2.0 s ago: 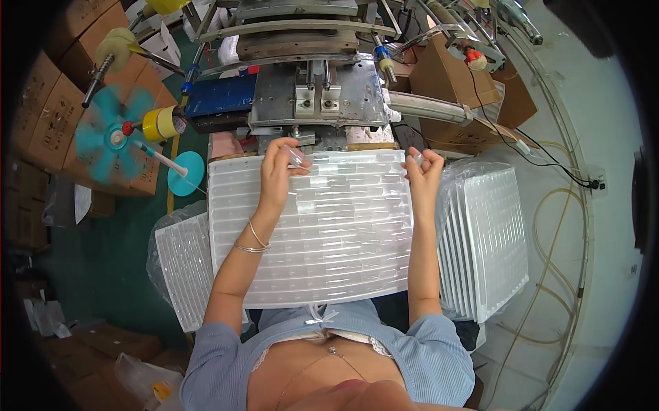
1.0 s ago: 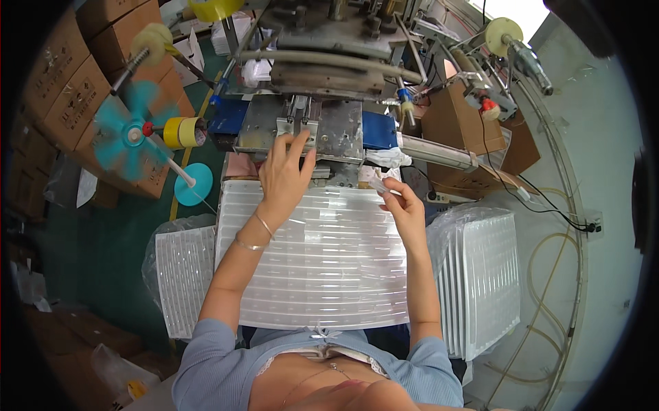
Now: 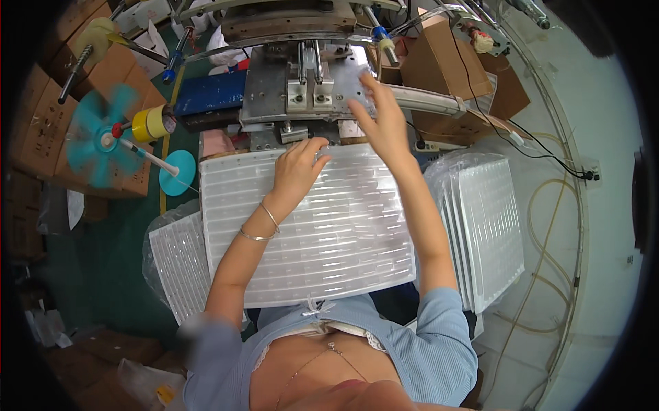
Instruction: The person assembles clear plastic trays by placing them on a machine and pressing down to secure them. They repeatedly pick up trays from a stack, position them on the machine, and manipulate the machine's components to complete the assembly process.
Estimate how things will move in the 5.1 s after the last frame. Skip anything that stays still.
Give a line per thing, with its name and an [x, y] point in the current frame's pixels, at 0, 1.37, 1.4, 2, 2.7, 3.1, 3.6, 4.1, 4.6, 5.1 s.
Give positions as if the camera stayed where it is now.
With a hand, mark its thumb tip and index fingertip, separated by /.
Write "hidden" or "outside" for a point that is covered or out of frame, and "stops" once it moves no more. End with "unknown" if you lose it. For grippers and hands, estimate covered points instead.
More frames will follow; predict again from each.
small clear plastic cap: [309, 59] [309, 59] [309, 59] [308, 120] hidden hidden hidden hidden hidden hidden
small clear plastic cap: hidden [396, 135] [394, 131] [314, 60] [307, 72] [307, 72] [307, 72] [285, 83] hidden hidden
small clear plastic cap: hidden hidden hidden hidden [374, 151] [410, 138] [384, 127] [311, 64] [302, 59] [302, 59]
left hand: [327, 159]/[325, 143] [286, 106]/[280, 88] [293, 99]/[284, 80] [317, 128]/[313, 108] [350, 151]/[356, 142] [363, 155]/[370, 145] [283, 115]/[279, 99] [294, 90]/[287, 71] [374, 158]/[373, 148] [341, 155]/[341, 143]
right hand: [350, 107]/[360, 85] [407, 145]/[403, 132] [402, 141]/[400, 127] [308, 70]/[311, 57] [382, 157]/[373, 151] [406, 139]/[412, 130] [388, 134]/[389, 123] [312, 74]/[315, 63] [407, 101]/[410, 91] [408, 133]/[407, 128]

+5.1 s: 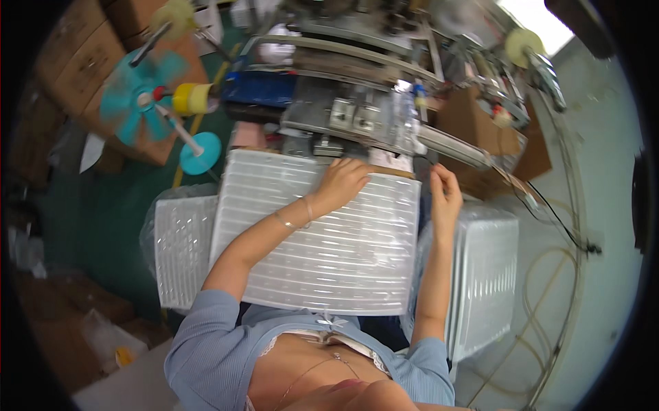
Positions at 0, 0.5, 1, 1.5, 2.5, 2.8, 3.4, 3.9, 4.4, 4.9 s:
small clear plastic cap: [356, 82] [356, 82] [356, 82] [366, 82] [251, 158] [246, 154] hidden hidden hidden hidden
small clear plastic cap: hidden hidden hidden [399, 103] [360, 95] [360, 95] [360, 95] [283, 121] hidden hidden
small clear plastic cap: hidden hidden hidden hidden [285, 176] [326, 165] [378, 158] [364, 80] [365, 86] [365, 86]
left hand: [366, 180]/[369, 169] [244, 169]/[242, 169] [284, 168]/[284, 166] [373, 101]/[369, 89] [245, 139]/[251, 140] [258, 152]/[259, 144] [348, 108]/[337, 90] [283, 125]/[282, 107] [247, 171]/[248, 163] [263, 170]/[267, 165]
right hand: [433, 175]/[433, 170] [369, 166]/[369, 161] [318, 175]/[320, 157] [401, 116]/[405, 102] [287, 183]/[286, 172] [331, 168]/[331, 161] [383, 156]/[387, 141] [361, 90]/[363, 83] [316, 193]/[308, 178] [312, 211]/[302, 200]

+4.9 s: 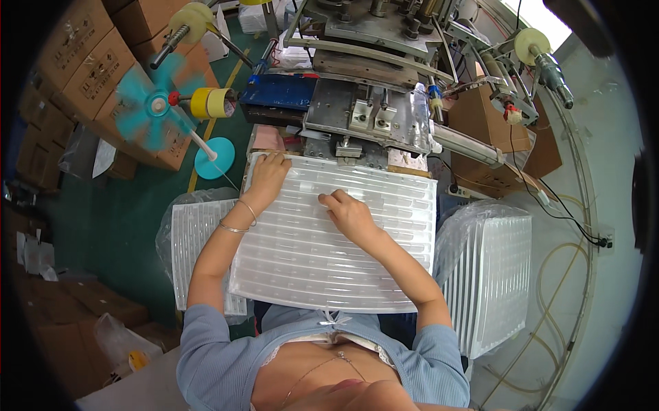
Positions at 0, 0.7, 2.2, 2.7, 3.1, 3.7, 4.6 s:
small clear plastic cap: [382, 88] [382, 88] [304, 144] hidden hidden hidden hidden
small clear plastic cap: [323, 201] [391, 157] [378, 97] [378, 97] [378, 97] [310, 146] hidden
small clear plastic cap: hidden hidden hidden [346, 167] [416, 137] [383, 86] [369, 95]
left hand: [283, 171]/[287, 166] [348, 115]/[344, 96] [296, 153]/[303, 142] [297, 142]/[305, 125] [377, 106]/[365, 85] [312, 156]/[312, 141] [314, 178]/[323, 170]
right hand: [333, 210]/[323, 200] [394, 157]/[398, 150] [335, 182]/[328, 170] [343, 176]/[347, 166] [411, 142]/[415, 130] [383, 94]/[387, 85] [371, 163]/[377, 155]

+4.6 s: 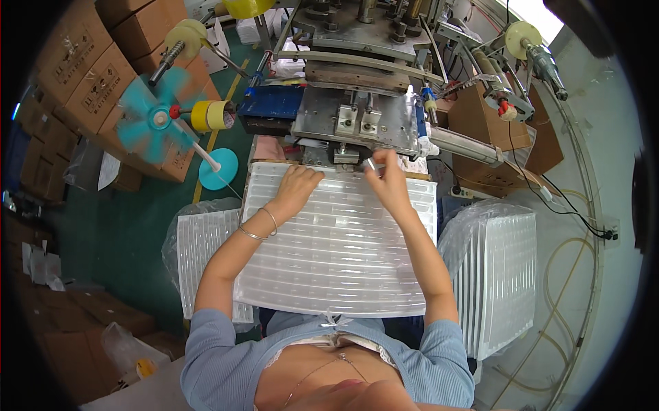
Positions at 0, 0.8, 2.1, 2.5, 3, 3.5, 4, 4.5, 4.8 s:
small clear plastic cap: [371, 164] [411, 133] [370, 101] [370, 101] [370, 101] [339, 145] hidden hidden hidden
small clear plastic cap: hidden hidden [347, 184] [381, 165] [408, 139] [373, 82] [360, 85] stops
small clear plastic cap: hidden hidden hidden hidden hidden hidden hidden [363, 184] [391, 162]
left hand: [312, 185]/[321, 177] [370, 110]/[364, 92] [320, 187]/[321, 180] [306, 170]/[312, 156] [359, 104]/[353, 89] [345, 151]/[343, 131] [341, 187]/[343, 182] [342, 174]/[344, 165] [326, 161]/[329, 150]
right hand: [367, 168]/[373, 160] [407, 139]/[411, 126] [353, 190]/[347, 183] [381, 169]/[383, 162] [401, 144]/[405, 132] [370, 95]/[371, 88] [370, 191]/[360, 184] [368, 193]/[362, 189] [379, 181]/[385, 174]

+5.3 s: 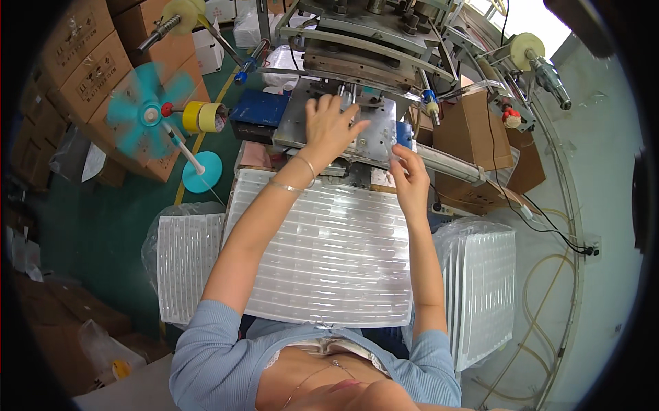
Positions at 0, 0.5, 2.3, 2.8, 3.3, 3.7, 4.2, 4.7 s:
small clear plastic cap: [348, 96] [344, 169] hidden hidden hidden hidden hidden hidden
small clear plastic cap: [393, 154] [366, 104] [352, 95] [354, 176] hidden hidden hidden hidden
small clear plastic cap: hidden hidden [377, 143] [362, 103] [356, 111] [354, 111] stops
small clear plastic cap: hidden hidden hidden hidden hidden [374, 200] [399, 185] [380, 135]
left hand: [360, 122]/[355, 106] [344, 178]/[345, 162] [358, 120]/[353, 103] [356, 183]/[358, 166] [355, 206]/[360, 200] [346, 199]/[352, 188] [325, 157]/[329, 143] [355, 124]/[354, 108]
right hand: [393, 161]/[395, 148] [364, 115]/[368, 107] [373, 150]/[379, 138] [361, 114]/[367, 104] [376, 210]/[373, 208] [380, 208]/[381, 203] [395, 189]/[399, 179] [381, 138]/[387, 128]

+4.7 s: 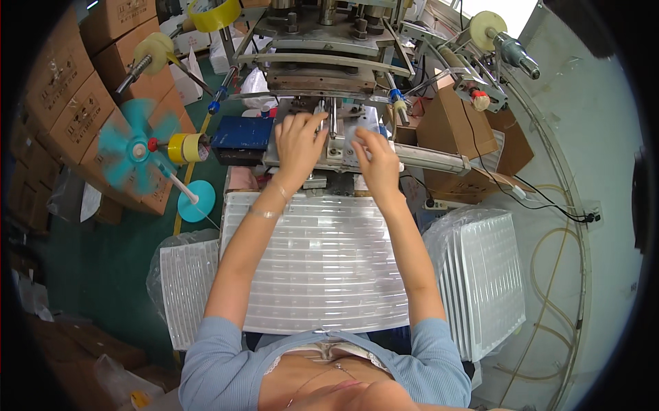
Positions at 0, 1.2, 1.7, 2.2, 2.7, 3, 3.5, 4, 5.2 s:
small clear plastic cap: [356, 141] [332, 125] [327, 117] [322, 110] [338, 182] hidden hidden hidden hidden
small clear plastic cap: hidden [375, 207] [388, 183] [351, 143] [335, 119] [333, 118] hidden hidden hidden
small clear plastic cap: hidden hidden hidden hidden hidden hidden [390, 207] [385, 183] [332, 117]
left hand: [327, 133]/[324, 118] [358, 212]/[365, 207] [314, 178]/[315, 167] [328, 127]/[323, 111] [341, 188]/[338, 176] [369, 209]/[372, 200] [374, 216]/[382, 204] [311, 181]/[310, 167] [391, 213]/[392, 209]
right hand: [354, 143]/[358, 133] [381, 216]/[375, 210] [385, 193]/[387, 186] [348, 150]/[353, 138] [334, 126]/[340, 112] [390, 182]/[390, 178] [394, 214]/[391, 208] [376, 187]/[377, 179] [408, 170]/[409, 164]

